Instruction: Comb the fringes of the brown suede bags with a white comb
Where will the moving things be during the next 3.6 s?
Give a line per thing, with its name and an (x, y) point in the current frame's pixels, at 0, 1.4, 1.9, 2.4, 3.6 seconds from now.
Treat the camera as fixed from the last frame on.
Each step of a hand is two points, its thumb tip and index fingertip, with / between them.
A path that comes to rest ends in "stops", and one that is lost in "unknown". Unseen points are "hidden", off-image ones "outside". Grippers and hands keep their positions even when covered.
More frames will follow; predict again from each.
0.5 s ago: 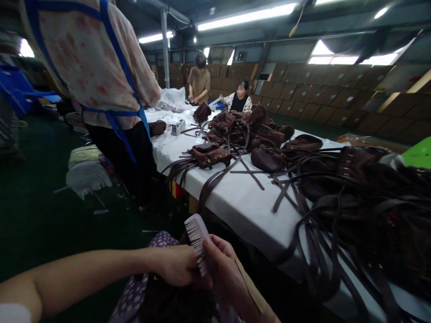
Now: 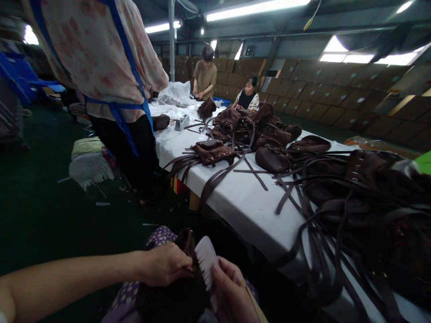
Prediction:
white comb: (206, 260) (204, 259) (185, 257) (183, 248) (205, 234)
brown suede fringed bag: hidden (176, 257) (176, 259) (189, 247) (170, 239)
right hand: (214, 265)/(205, 264) (208, 254)/(205, 259) (189, 263)/(189, 267) (195, 259)/(189, 250) (216, 258)/(210, 242)

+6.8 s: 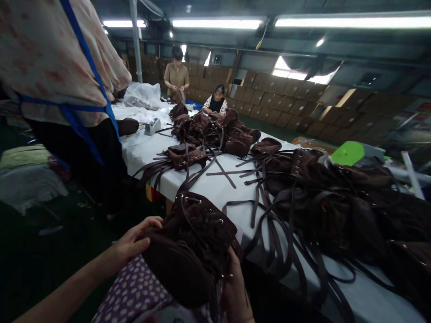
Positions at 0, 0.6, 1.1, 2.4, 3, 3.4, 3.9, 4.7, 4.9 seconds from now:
white comb: hidden (226, 232) hidden (190, 254) (207, 211) (178, 224) (197, 247) (214, 248) (200, 246)
brown suede fringed bag: (192, 249) (193, 272) (188, 286) (172, 278) (175, 252) (170, 280) (165, 312) (170, 289) (168, 285)
left hand: (149, 234)/(159, 230) (189, 221)/(195, 212) (189, 249)/(191, 255) (164, 255)/(171, 230) (168, 244)/(178, 237) unknown
right hand: (222, 244)/(210, 240) (218, 254)/(211, 250) unknown

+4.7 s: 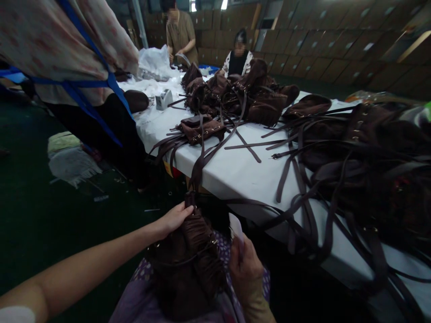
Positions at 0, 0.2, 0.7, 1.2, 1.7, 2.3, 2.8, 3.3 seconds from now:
white comb: (236, 229) (219, 226) (206, 204) (187, 220) (216, 221) (193, 234) (208, 231) (204, 237)
brown suede fringed bag: (187, 265) (183, 262) (179, 261) (168, 284) (182, 280) (183, 278) (177, 259) (172, 261)
left hand: (195, 205)/(197, 209) (196, 205)/(200, 201) (179, 205)/(184, 206) (175, 237)/(184, 219) (188, 253)/(182, 263) (188, 240)/(188, 250) (182, 251)/(181, 232) (123, 233)/(121, 232)
right hand: (233, 245)/(232, 234) (219, 238)/(217, 226) (218, 221)/(212, 208) (198, 233)/(192, 220) (230, 238)/(226, 231) (212, 244)/(204, 233) (209, 244)/(204, 236) (207, 248)/(203, 241)

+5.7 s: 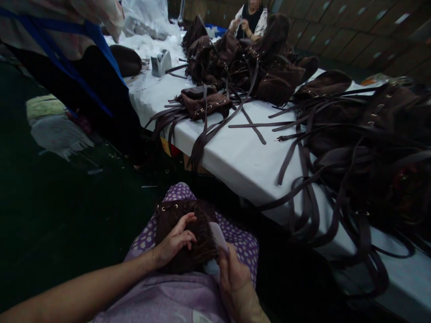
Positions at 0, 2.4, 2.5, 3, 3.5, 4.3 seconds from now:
white comb: (218, 238) hidden (241, 224) (229, 235) (203, 221) (191, 200)
brown suede fringed bag: (183, 237) (184, 230) (187, 219) (185, 237) (184, 233) (172, 232)
left hand: (193, 235)/(195, 215) (194, 196)/(191, 205) (183, 188)/(189, 205) (175, 218)/(178, 203) (181, 215)/(181, 198) (148, 219)/(169, 198)

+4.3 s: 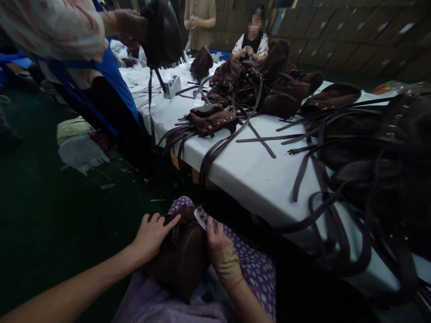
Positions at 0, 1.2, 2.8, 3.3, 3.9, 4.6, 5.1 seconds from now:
white comb: (201, 218) (208, 229) hidden hidden (231, 244) (229, 227) (197, 218)
brown suede fringed bag: (181, 253) (174, 257) hidden hidden (192, 260) (187, 251) (187, 254)
left hand: (157, 237)/(178, 215) (195, 233)/(195, 240) unknown
right hand: (216, 234)/(209, 219) (219, 247)/(210, 231) unknown

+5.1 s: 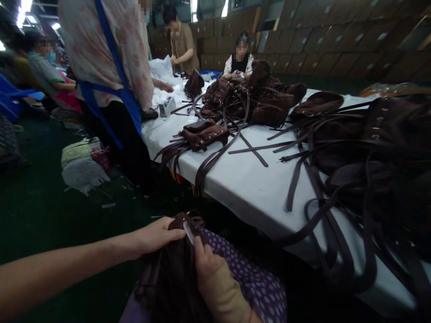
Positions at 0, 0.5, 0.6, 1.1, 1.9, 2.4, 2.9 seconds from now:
white comb: (189, 233) (263, 241) (245, 232) (254, 232) (242, 240) (269, 244) (217, 238)
brown suede fringed bag: (174, 274) (164, 264) (167, 268) (169, 257) (182, 263) (177, 267) (186, 278)
left hand: (189, 236)/(191, 241) (161, 234)/(166, 239) (166, 224)/(169, 233) (167, 215)/(170, 221) (178, 214)/(180, 222) (173, 222)/(178, 228) (186, 220)/(190, 241)
right hand: (211, 253)/(202, 236) (263, 249)/(257, 248) (251, 244)/(245, 242) (251, 236)/(245, 239) (255, 264)/(246, 256) (273, 255)/(267, 258) (226, 256)/(218, 240)

